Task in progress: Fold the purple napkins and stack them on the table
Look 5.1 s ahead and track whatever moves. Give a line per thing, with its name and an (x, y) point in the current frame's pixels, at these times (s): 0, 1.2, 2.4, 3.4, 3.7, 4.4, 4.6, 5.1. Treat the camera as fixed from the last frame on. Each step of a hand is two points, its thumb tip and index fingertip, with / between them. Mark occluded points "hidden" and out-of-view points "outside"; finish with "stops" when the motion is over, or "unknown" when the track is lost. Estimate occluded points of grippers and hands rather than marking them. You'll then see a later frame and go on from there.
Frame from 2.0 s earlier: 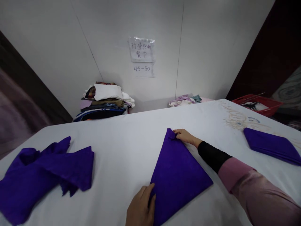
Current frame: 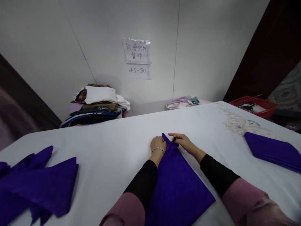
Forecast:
purple cloth napkin: (176, 188) (176, 189) (178, 188) (171, 190) (171, 189) (184, 208) (185, 211) (188, 217)
left hand: (164, 141)/(164, 142) (163, 148)/(166, 149) (162, 150)/(160, 147) (146, 212)/(145, 193) (144, 215)/(142, 196) outside/(167, 220) outside outside
right hand: (174, 142)/(171, 141) (170, 141)/(163, 138) (166, 136)/(166, 136) (205, 192)/(199, 178) (206, 193)/(198, 178) outside/(202, 216) outside/(199, 218) (218, 225)/(199, 216)

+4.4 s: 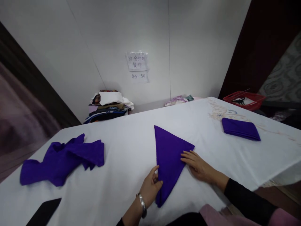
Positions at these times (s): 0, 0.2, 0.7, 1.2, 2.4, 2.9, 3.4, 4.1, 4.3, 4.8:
purple cloth napkin: (170, 158) (169, 158) (170, 158) (167, 151) (167, 149) (168, 147) (168, 147) (171, 150) (169, 150) (168, 150)
left hand: (163, 181)/(160, 165) (169, 182)/(166, 167) (162, 179)/(166, 168) (160, 156)/(160, 160) (156, 137)/(157, 139) (157, 135)/(156, 138) (163, 136)/(158, 131) (167, 140)/(161, 134) (160, 137)/(159, 132) (155, 131)/(156, 132)
right hand: (192, 167)/(180, 160) (190, 170)/(178, 161) (189, 165)/(179, 161) (185, 159)/(177, 156) (192, 150)/(191, 146) (193, 150)/(192, 146) (196, 151)/(192, 144) (198, 156)/(194, 150) (199, 157)/(195, 150) (197, 155)/(193, 149)

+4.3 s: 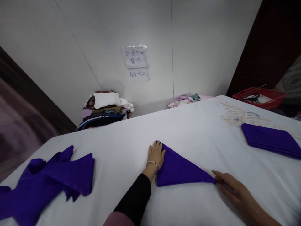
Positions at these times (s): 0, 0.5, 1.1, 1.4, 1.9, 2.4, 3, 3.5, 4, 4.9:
purple cloth napkin: (176, 169) (176, 169) (175, 169) (174, 170) (172, 174) (159, 145) (162, 159) (164, 158) (158, 159) (157, 160)
left hand: (164, 150)/(163, 143) (157, 142)/(160, 143) (161, 142)/(161, 140) (159, 144)/(158, 140) (148, 151)/(151, 150) (128, 144)/(134, 142) (134, 180)/(143, 177) (160, 171)/(159, 164) (186, 156)/(188, 154) (179, 162)/(186, 156)
right hand: (219, 184)/(212, 172) (216, 182)/(210, 171) (212, 178)/(207, 171) (207, 175)/(206, 176) (208, 176)/(204, 175) (199, 146)/(197, 147) (204, 156)/(200, 155) (194, 158)/(193, 157) (194, 159)/(194, 157) (198, 157)/(193, 151)

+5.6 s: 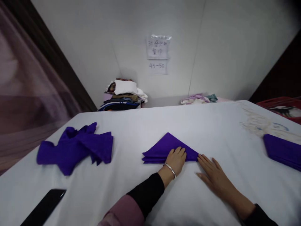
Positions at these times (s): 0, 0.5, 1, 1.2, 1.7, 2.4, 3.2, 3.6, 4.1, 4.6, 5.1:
purple cloth napkin: (167, 148) (172, 151) (172, 151) (171, 151) (170, 150) (168, 153) (170, 153) (170, 155) (170, 154) (176, 163) (184, 182)
left hand: (183, 158)/(187, 154) (156, 159)/(157, 152) (149, 157)/(152, 159) (148, 162)/(152, 163) (148, 162)/(151, 161) (147, 172)/(151, 172) (172, 184)/(171, 163) (152, 177)/(156, 167) (146, 170)/(154, 167) (165, 195)/(171, 189) (177, 217)/(183, 203)
right hand: (198, 174)/(196, 159) (199, 175)/(197, 159) (200, 175)/(197, 159) (199, 175)/(197, 160) (200, 168)/(196, 158) (178, 176)/(173, 157) (183, 182)/(178, 162) (200, 173)/(195, 157) (200, 170)/(194, 157) (182, 190)/(172, 177) (184, 214)/(174, 205)

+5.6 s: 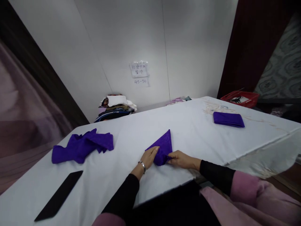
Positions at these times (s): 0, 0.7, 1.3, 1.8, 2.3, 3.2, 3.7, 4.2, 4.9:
left hand: (157, 148)/(160, 148) (157, 144)/(159, 143) (155, 145)/(155, 142) (154, 146)/(153, 142) (152, 145)/(152, 141) (169, 144)/(164, 138) (169, 144)/(165, 137) (170, 145)/(167, 139) (168, 150)/(168, 141)
right hand: (168, 162)/(169, 166) (168, 137)/(168, 138) (168, 136)/(167, 129) (167, 134)/(165, 128) (167, 135)/(164, 129) (167, 131)/(166, 129) (167, 132)/(166, 129) (168, 130)/(167, 128) (165, 138)/(160, 135)

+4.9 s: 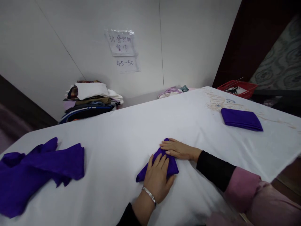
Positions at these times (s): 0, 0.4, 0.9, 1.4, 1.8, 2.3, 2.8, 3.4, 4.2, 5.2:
purple cloth napkin: (162, 163) (160, 158) (154, 160) (155, 159) (155, 158) (156, 158) (156, 159) (155, 159) (158, 157) (154, 159)
left hand: (173, 175)/(171, 158) (156, 164)/(162, 154) (144, 153)/(142, 149) (142, 173)/(139, 164) (142, 183)/(142, 173) (140, 182)/(140, 186) (136, 189)/(138, 193) (137, 188)/(139, 191) (164, 167)/(156, 152) (149, 146)/(152, 140)
right hand: (167, 153)/(159, 149) (169, 155)/(161, 147) (168, 149)/(164, 145) (168, 151)/(163, 144) (169, 150)/(162, 145) (168, 150)/(163, 145) (168, 150)/(162, 145) (168, 150)/(162, 145) (165, 153)/(159, 143) (167, 165)/(162, 148)

